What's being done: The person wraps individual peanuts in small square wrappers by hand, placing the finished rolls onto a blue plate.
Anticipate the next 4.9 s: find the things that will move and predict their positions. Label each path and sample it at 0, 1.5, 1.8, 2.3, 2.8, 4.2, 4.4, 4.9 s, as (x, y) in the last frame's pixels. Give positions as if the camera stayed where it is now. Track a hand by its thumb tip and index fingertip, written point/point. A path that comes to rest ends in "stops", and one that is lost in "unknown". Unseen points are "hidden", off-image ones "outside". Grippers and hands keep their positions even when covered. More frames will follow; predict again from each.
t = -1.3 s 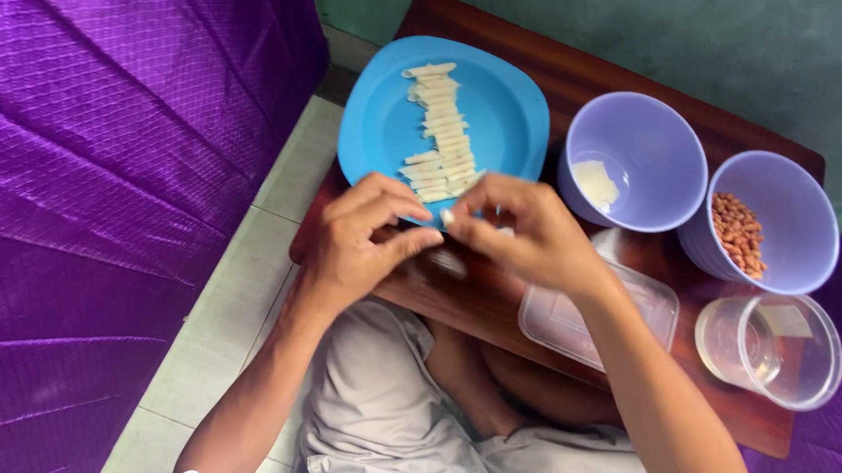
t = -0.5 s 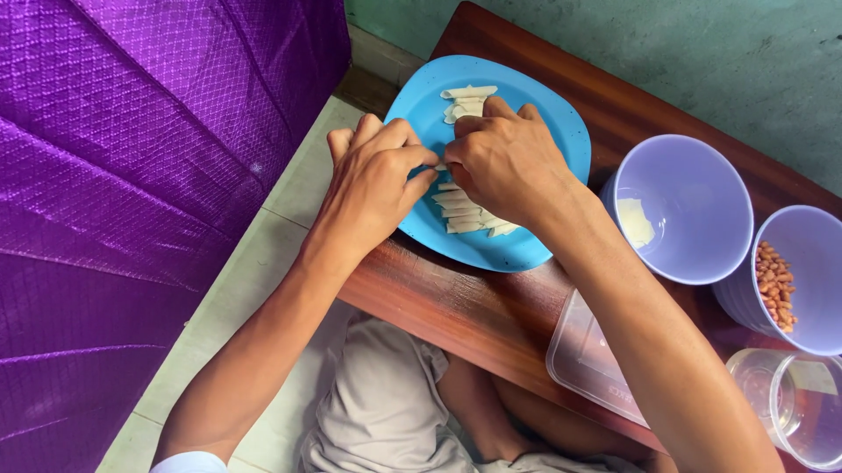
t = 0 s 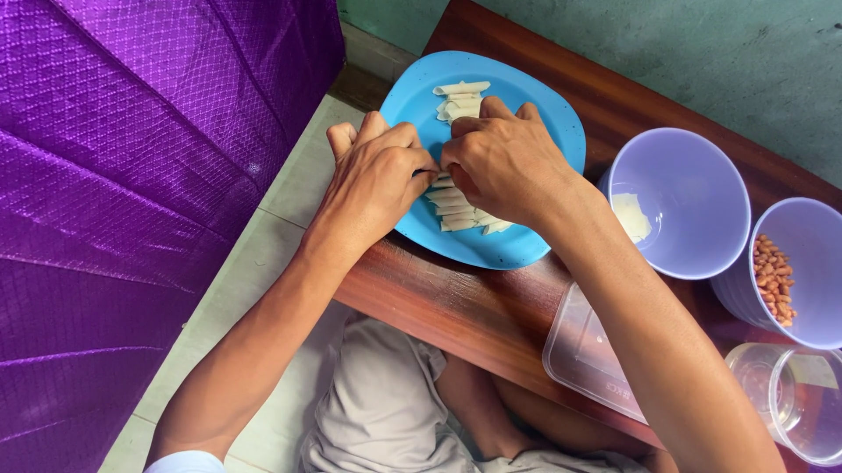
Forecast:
small white square wrapper: hidden hidden hidden (648, 216) (739, 256) (746, 241) stops
left hand: (431, 178)/(427, 175) (663, 233)/(676, 235) (603, 202)/(625, 201) (640, 219)/(641, 209) (729, 254)/(738, 244) (743, 241)/(784, 186) (757, 221)/(791, 191) (751, 259)/(793, 196)
right hand: (456, 172)/(464, 171) (741, 266)/(722, 237) (757, 268)/(752, 232) (752, 266)/(758, 230) (779, 256)/(779, 245) (721, 264)/(797, 219) (726, 264)/(794, 218) (754, 257)/(800, 213)

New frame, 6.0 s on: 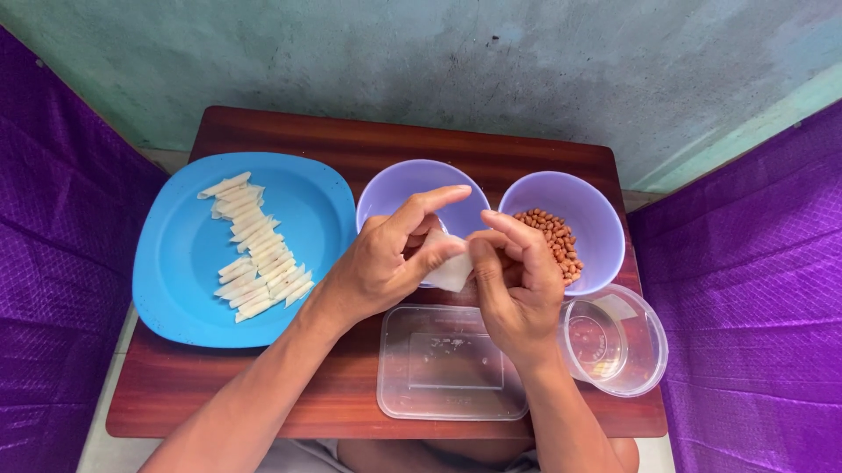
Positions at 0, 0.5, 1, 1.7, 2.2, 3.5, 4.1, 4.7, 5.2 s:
small white square wrapper: (449, 261) (438, 260) (453, 251) (463, 239) (467, 236) (468, 238) (450, 282) (449, 290) (456, 367)
left hand: (456, 246)/(465, 191) (439, 227)/(448, 172) (439, 230)/(452, 175) (445, 234)/(446, 165) (446, 234)/(442, 162) (448, 238)/(447, 168) (458, 263)/(458, 172) (436, 265)/(443, 203) (440, 353)/(435, 341)
right hand: (480, 247)/(487, 215) (459, 255)/(477, 209) (484, 243)/(502, 205) (488, 240)/(511, 206) (494, 237)/(516, 206) (470, 249)/(484, 206) (457, 273)/(455, 299) (480, 297)/(486, 262) (490, 385)/(480, 373)

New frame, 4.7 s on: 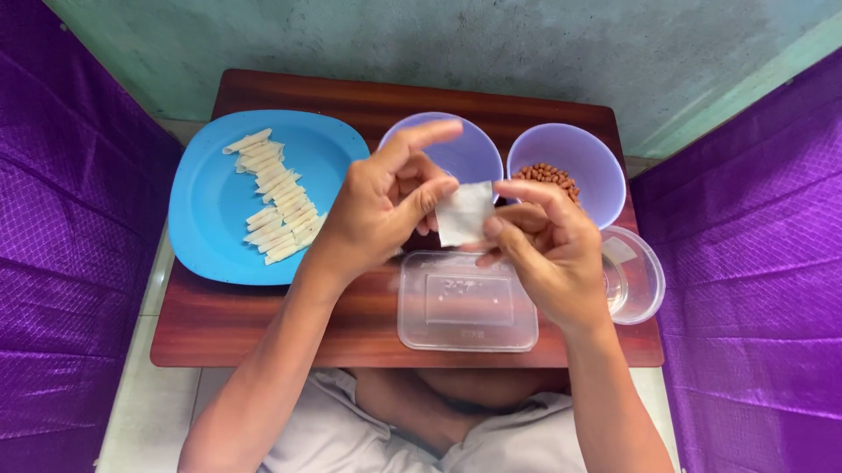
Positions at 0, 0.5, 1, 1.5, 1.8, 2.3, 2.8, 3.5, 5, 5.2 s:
small white square wrapper: (464, 214) (466, 297) (463, 296) (462, 294) (461, 293) (449, 293) stops
left hand: (453, 186)/(460, 131) (453, 285)/(448, 275) (453, 294)/(452, 289) (459, 303)/(454, 282) (461, 308)/(456, 284) (447, 300)/(441, 273) (453, 302)/(442, 271) (447, 296)/(442, 269) (517, 216)/(513, 200) (519, 213)/(516, 201)
right hand: (491, 223)/(496, 191) (498, 316)/(489, 303) (478, 308)/(475, 303) (479, 305)/(478, 301) (479, 306)/(478, 302) (474, 293)/(473, 281) (472, 293)/(468, 288) (486, 296)/(475, 292) (604, 179)/(587, 175) (579, 192)/(568, 188)

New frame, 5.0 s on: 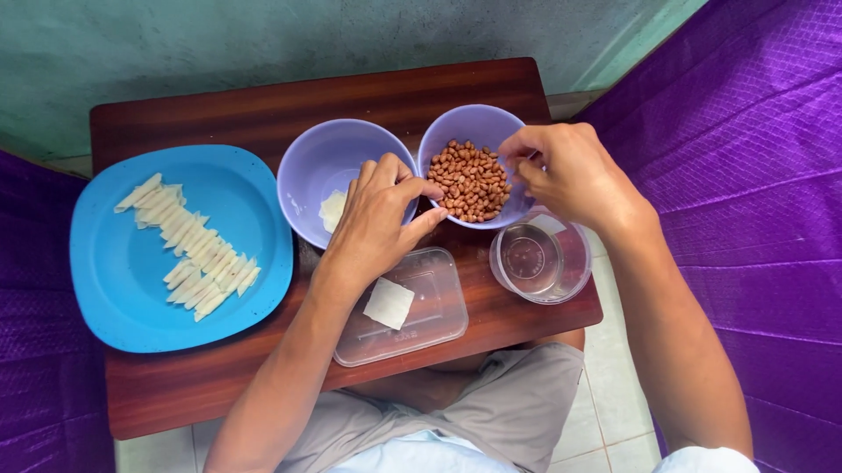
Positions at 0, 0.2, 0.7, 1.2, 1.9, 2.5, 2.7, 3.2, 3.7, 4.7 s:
reddish-brown peanut: hidden hidden hidden (491, 180) (392, 326) hidden hidden hidden hidden hidden
left hand: (441, 220)/(436, 201) (442, 218)/(438, 202) (442, 217)/(438, 200) (445, 224)/(439, 200) (389, 338)/(387, 330) (387, 331)/(388, 326) stops
right hand: (523, 165)/(506, 162) (502, 178)/(492, 174) (485, 186)/(484, 185) (497, 188)/(488, 183) (399, 328)/(394, 326) (403, 325)/(396, 324) (402, 324)/(396, 323) (406, 332)/(400, 333) (409, 331)/(395, 331) (398, 322)/(396, 321)

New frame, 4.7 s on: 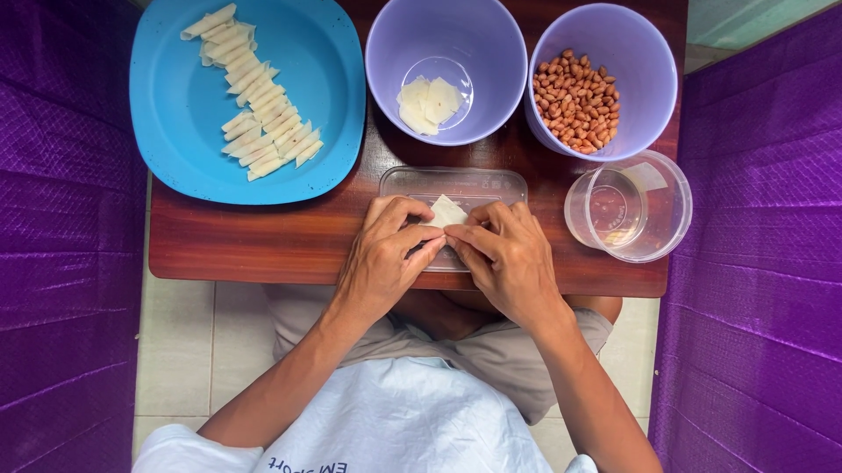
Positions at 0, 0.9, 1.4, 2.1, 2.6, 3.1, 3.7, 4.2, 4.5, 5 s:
left hand: (441, 240)/(441, 235) (441, 239)/(441, 233) (441, 235)/(439, 230) (437, 231)/(437, 227) (437, 224)/(436, 220) (438, 219)/(436, 214) (439, 217)/(438, 210) (444, 236)/(442, 227) (442, 230)/(440, 227) (408, 196)/(420, 191)
right hand: (455, 237)/(453, 235) (460, 238)/(454, 238) (459, 233)/(454, 232) (455, 233)/(451, 229) (456, 228)/(450, 226) (455, 223)/(451, 220) (455, 216)/(451, 213) (461, 227)/(460, 227) (459, 229)/(458, 225) (461, 217)/(456, 217)

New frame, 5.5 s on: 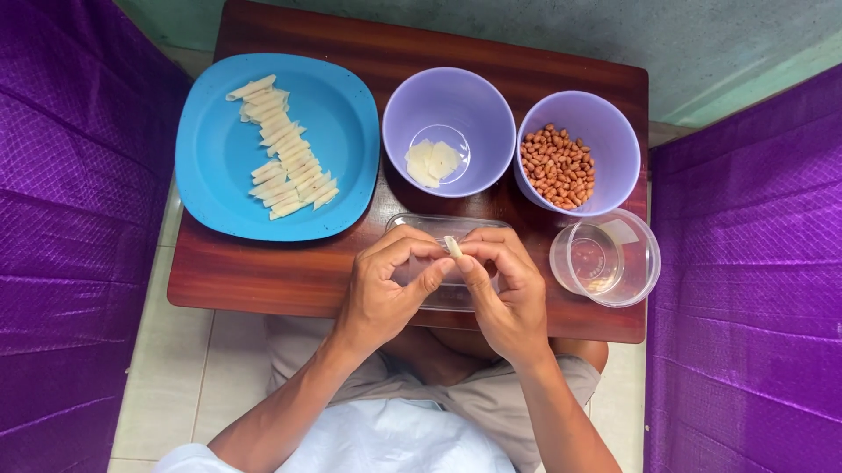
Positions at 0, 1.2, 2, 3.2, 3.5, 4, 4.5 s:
small white square wrapper: (453, 248) (478, 271) (462, 260) (404, 278) (401, 276) (380, 273) (272, 251)
left hand: (456, 262)/(450, 262) (472, 274)/(475, 269) (476, 263)/(467, 256) (421, 295)/(422, 276) (420, 293)/(424, 274) (392, 284)/(391, 270) (281, 266)/(272, 228)
right hand: (461, 257)/(452, 250) (473, 284)/(485, 262) (469, 279)/(476, 262) (421, 293)/(415, 288) (417, 288)/(411, 286) (392, 279)/(386, 279) (271, 265)/(270, 260)

